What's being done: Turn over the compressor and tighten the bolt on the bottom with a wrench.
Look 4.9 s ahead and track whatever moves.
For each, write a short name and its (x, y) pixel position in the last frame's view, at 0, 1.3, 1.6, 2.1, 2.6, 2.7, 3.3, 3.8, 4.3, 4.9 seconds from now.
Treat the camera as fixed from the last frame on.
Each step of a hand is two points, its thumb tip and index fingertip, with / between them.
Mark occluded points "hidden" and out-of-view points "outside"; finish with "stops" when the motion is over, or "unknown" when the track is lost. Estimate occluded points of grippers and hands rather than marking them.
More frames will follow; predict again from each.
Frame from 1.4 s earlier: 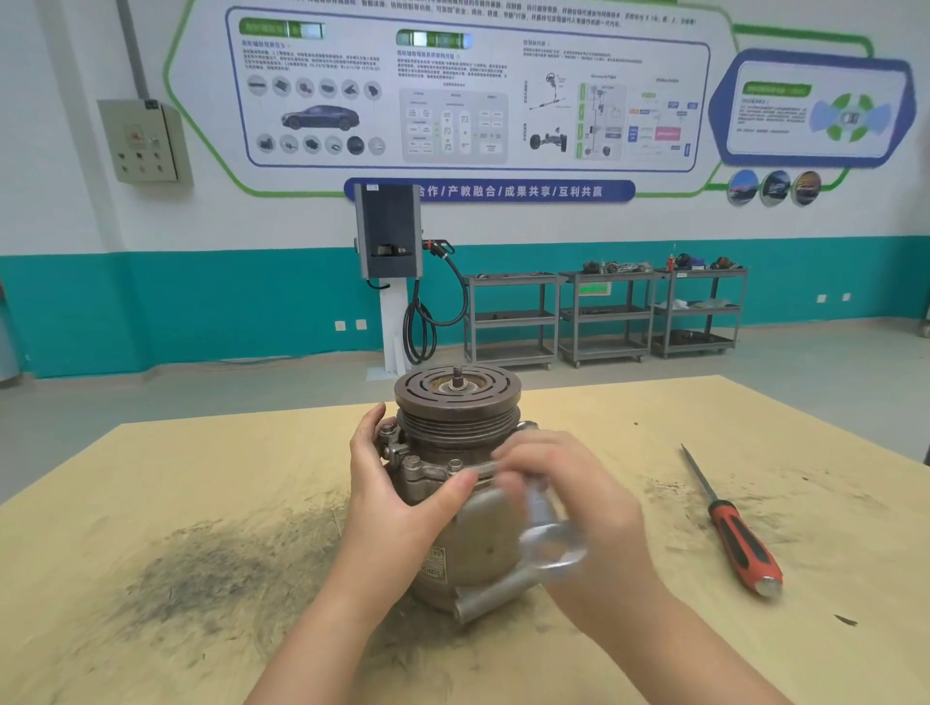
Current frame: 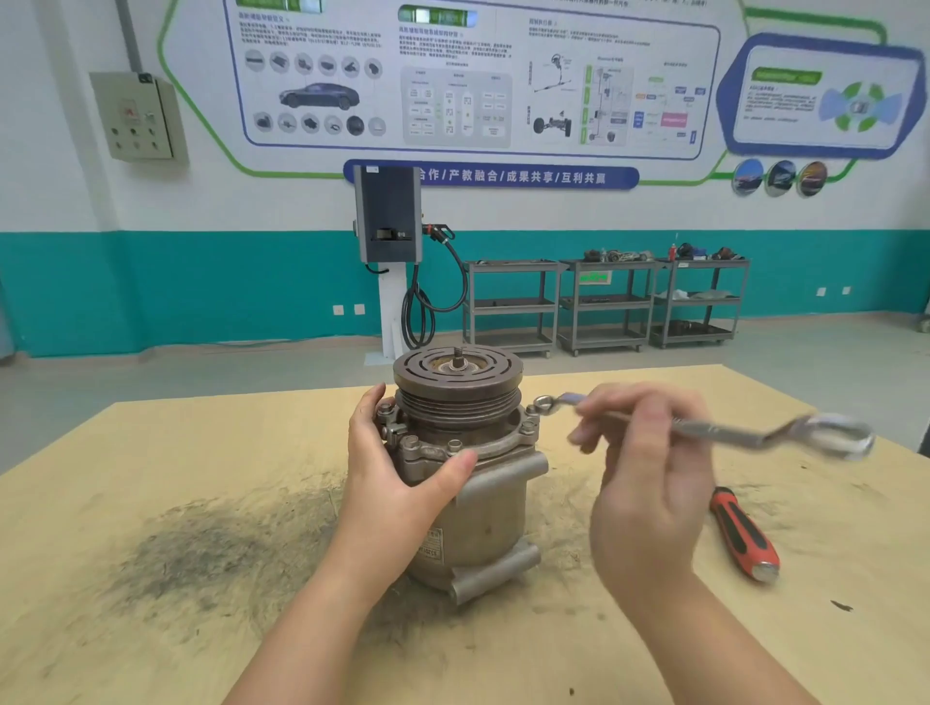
silver offset ring wrench: (683, 427) (592, 365) (604, 389) (642, 494) (662, 397) (647, 396) (561, 528) (643, 391) (627, 394) (645, 456)
left hand: (474, 460)/(387, 372) (477, 461)/(392, 374) (477, 461)/(390, 375) (480, 458)/(389, 376) (476, 459)/(387, 372) (475, 460)/(385, 371) (475, 463)/(389, 376) (471, 459)/(385, 374) (475, 454)/(457, 459) (463, 448)/(465, 455)
right hand: (650, 386)/(614, 394) (580, 357)/(580, 354) (594, 382)/(591, 377) (590, 449)/(578, 445) (626, 388)/(640, 369) (621, 396)/(632, 372) (515, 470)/(508, 468) (619, 382)/(612, 383) (616, 383)/(613, 382) (622, 443)/(623, 433)

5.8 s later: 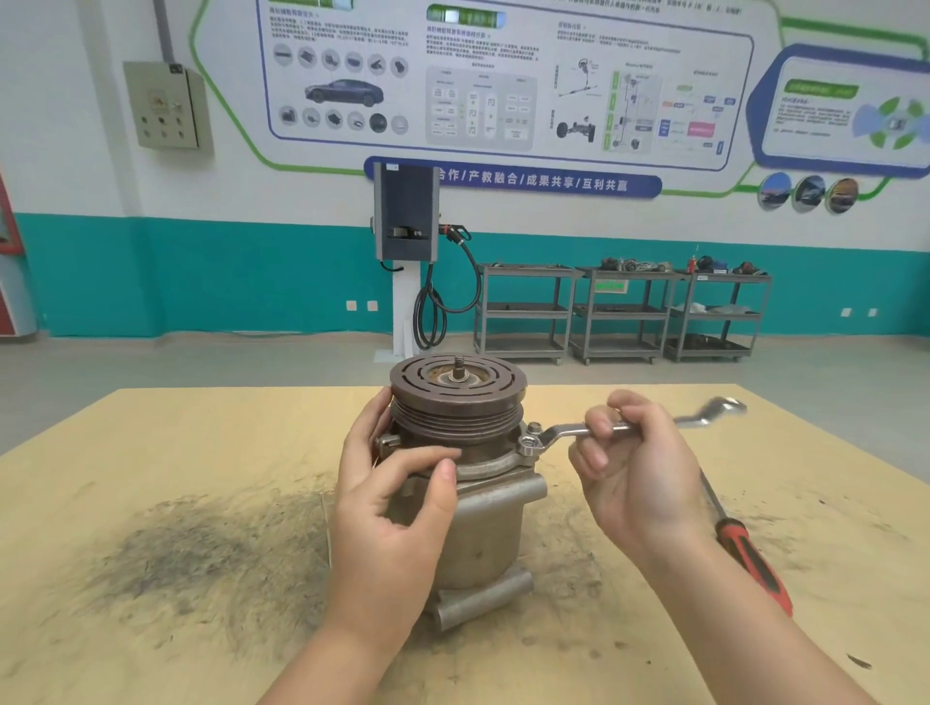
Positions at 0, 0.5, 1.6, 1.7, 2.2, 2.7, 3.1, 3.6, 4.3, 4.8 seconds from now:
metal compressor with pulley: (462, 487) (456, 475) (457, 488) (457, 488) (434, 484) (433, 484) (425, 484) (409, 493) stops
silver offset ring wrench: (632, 426) (491, 538) (661, 504) (592, 542) (587, 445) (565, 427) (554, 503) (559, 468) (607, 465) (579, 566)
left hand: (457, 466)/(463, 456) (459, 474)/(464, 457) (481, 493)/(379, 385) (478, 488)/(374, 384) (356, 448)/(361, 430) (361, 444)/(367, 433) (330, 429)/(334, 420) (341, 452)/(348, 446) (336, 454)/(347, 448) (329, 445)/(349, 442)
right hand: (610, 412)/(610, 403) (455, 496)/(466, 500) (628, 455)/(604, 455) (554, 486)/(529, 478) (520, 413)/(511, 404) (499, 426)/(488, 422) (471, 480)/(464, 453) (483, 445)/(474, 437) (541, 428)/(544, 398) (499, 457)/(470, 461)

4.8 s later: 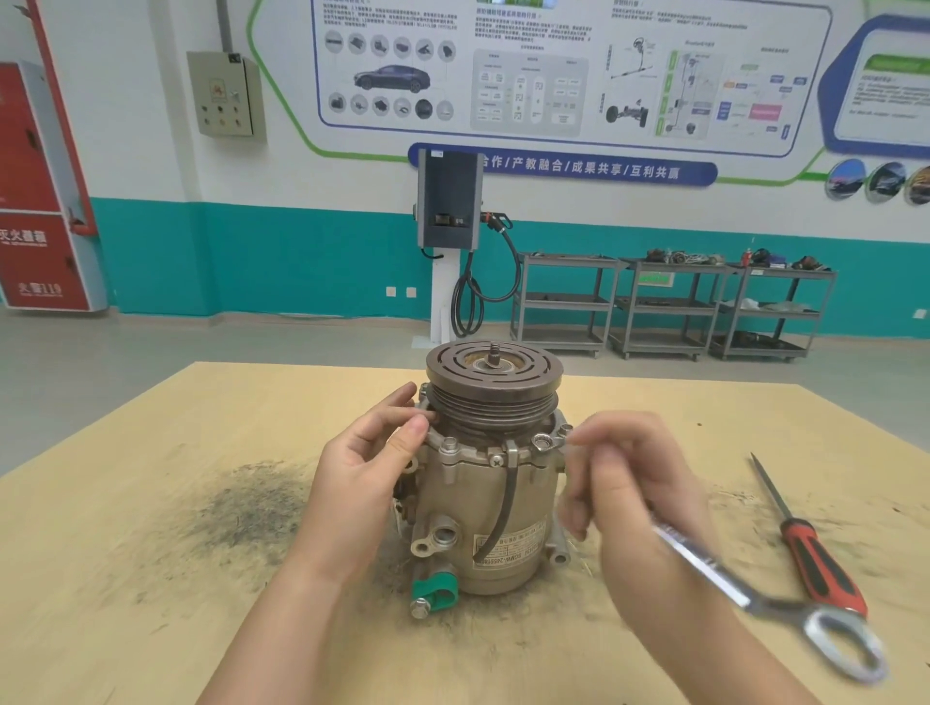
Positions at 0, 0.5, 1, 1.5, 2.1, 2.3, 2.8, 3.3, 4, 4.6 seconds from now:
metal compressor with pulley: (488, 471) (488, 472) (486, 473) (489, 478) (520, 465) stops
silver offset ring wrench: (676, 544) (697, 450) (662, 420) (775, 478) (723, 441) (698, 415) (702, 499) (722, 393) (698, 418) (678, 425)
left hand: (417, 419)/(431, 418) (439, 431)/(443, 419) (484, 468)/(408, 366) (508, 473)/(404, 375) (535, 425)/(411, 363) (531, 426)/(432, 359) (522, 440)/(461, 384) (522, 447)/(522, 439) (513, 441)/(516, 447) (528, 419)/(429, 357)
right hand: (589, 438)/(567, 439) (615, 413)/(621, 381) (601, 397)/(596, 378) (683, 388)/(698, 360) (639, 410)/(660, 388) (624, 402)/(628, 371) (609, 421)/(655, 423) (701, 360)/(714, 360) (668, 394)/(677, 394) (672, 402)/(649, 408)

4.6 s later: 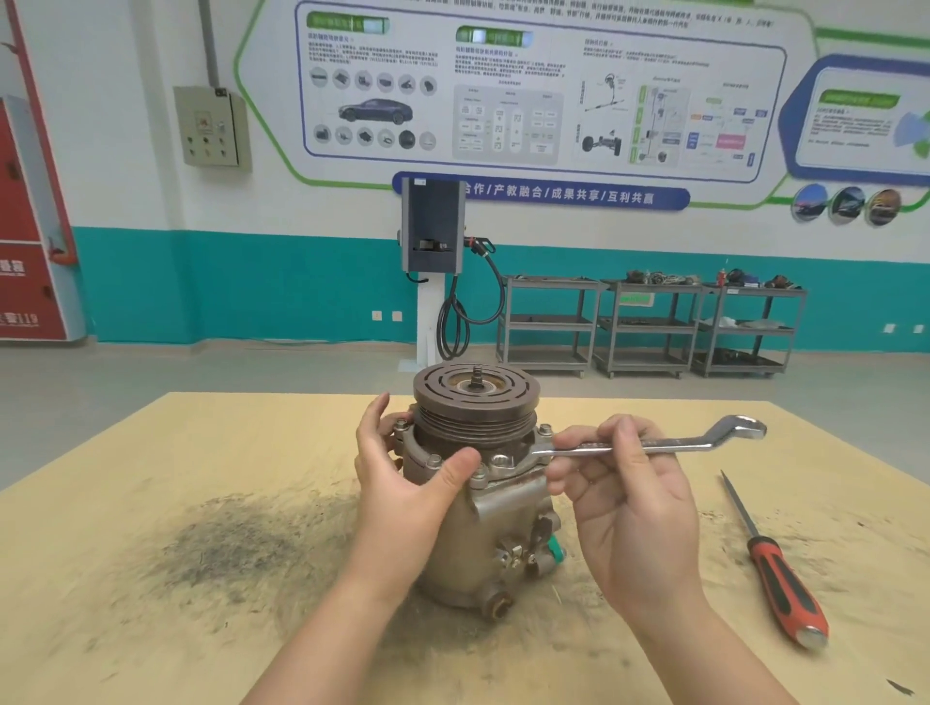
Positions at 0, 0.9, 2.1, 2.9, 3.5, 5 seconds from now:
silver offset ring wrench: (628, 448) (579, 563) (680, 486) (659, 458) (663, 443) (653, 448)
left hand: (485, 445)/(393, 385) (495, 478)/(476, 462) (502, 487)/(486, 459) (465, 497)/(426, 413) (493, 472)/(430, 408) (495, 494)/(413, 397)
right hand: (621, 425)/(601, 432) (530, 506)/(518, 488) (621, 436)/(608, 426) (632, 435)/(619, 426) (644, 421)/(645, 421) (633, 424)/(635, 424)

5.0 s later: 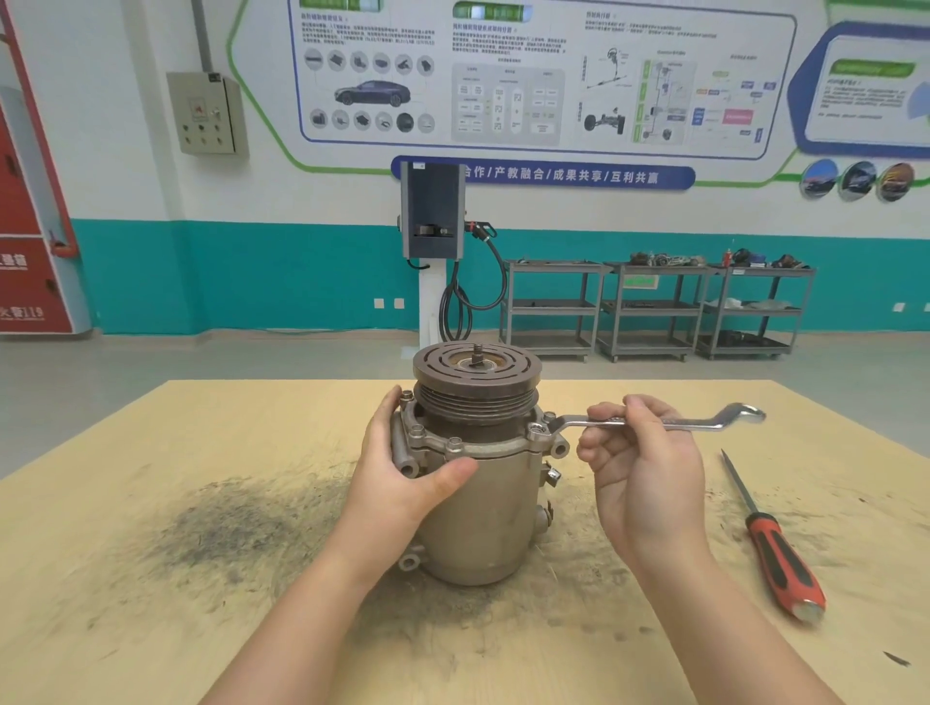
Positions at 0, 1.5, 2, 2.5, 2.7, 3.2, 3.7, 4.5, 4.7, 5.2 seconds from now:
silver offset ring wrench: (648, 423) (745, 405) (595, 447) (611, 444) (609, 445) (602, 445) (598, 434) (600, 458) (642, 460) (602, 455)
left hand: (486, 471)/(406, 377) (481, 437)/(443, 432) (467, 440)/(477, 434) (415, 420)/(417, 403) (416, 422)/(428, 417) (418, 425)/(423, 426) (418, 427)/(426, 429) (403, 386)/(409, 375) (431, 416)/(426, 394) (438, 414)/(439, 431)
right hand: (628, 400)/(630, 400) (746, 372)/(716, 372) (526, 438)/(524, 428) (552, 409)/(548, 400) (554, 412)/(545, 402) (545, 414)/(539, 411) (542, 411)/(540, 412) (523, 427)/(578, 414) (574, 410)/(595, 428) (549, 411)/(547, 427)

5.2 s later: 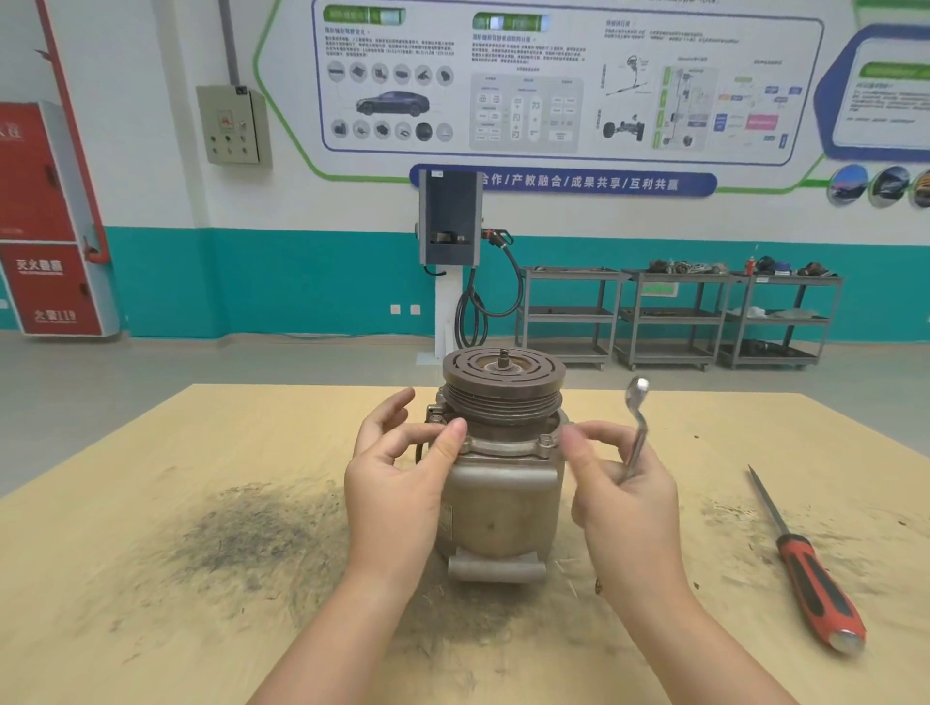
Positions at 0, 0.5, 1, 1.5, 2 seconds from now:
silver offset ring wrench: (628, 472) (604, 475) (583, 481) (651, 472) (603, 469)
left hand: (459, 427)/(459, 444) (472, 440)/(470, 446) (427, 362)/(453, 365) (436, 420)/(426, 393) (422, 428)/(437, 414)
right hand: (572, 426)/(570, 442) (535, 452)/(566, 490) (535, 451)/(555, 499) (584, 429)/(590, 446) (530, 447)/(528, 445)

